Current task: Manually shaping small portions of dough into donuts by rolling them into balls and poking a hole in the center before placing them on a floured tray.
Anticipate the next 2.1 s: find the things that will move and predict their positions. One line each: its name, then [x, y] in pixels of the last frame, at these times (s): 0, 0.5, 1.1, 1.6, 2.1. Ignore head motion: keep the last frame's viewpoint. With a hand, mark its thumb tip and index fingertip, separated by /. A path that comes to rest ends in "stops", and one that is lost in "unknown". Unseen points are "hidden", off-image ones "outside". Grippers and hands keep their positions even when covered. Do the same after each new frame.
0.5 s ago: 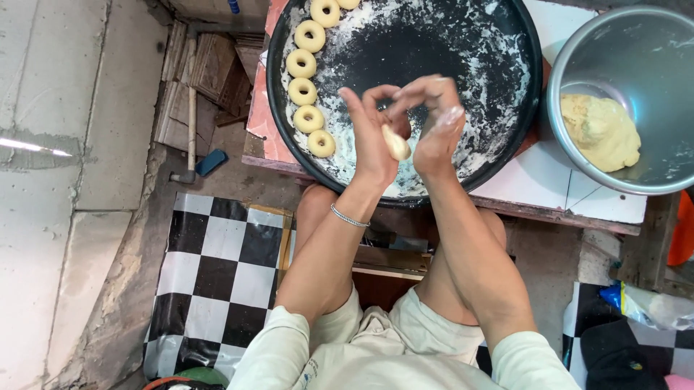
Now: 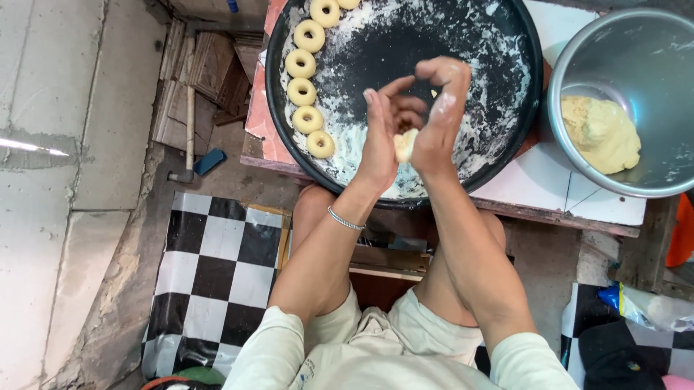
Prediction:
left hand: [363, 93]/[408, 79] [351, 100]/[405, 86] [336, 108]/[389, 99] [337, 109]/[379, 81] [369, 98]/[423, 94]
right hand: [431, 93]/[420, 74] [489, 127]/[415, 134] [464, 125]/[395, 112] [454, 118]/[389, 118] [447, 85]/[423, 63]

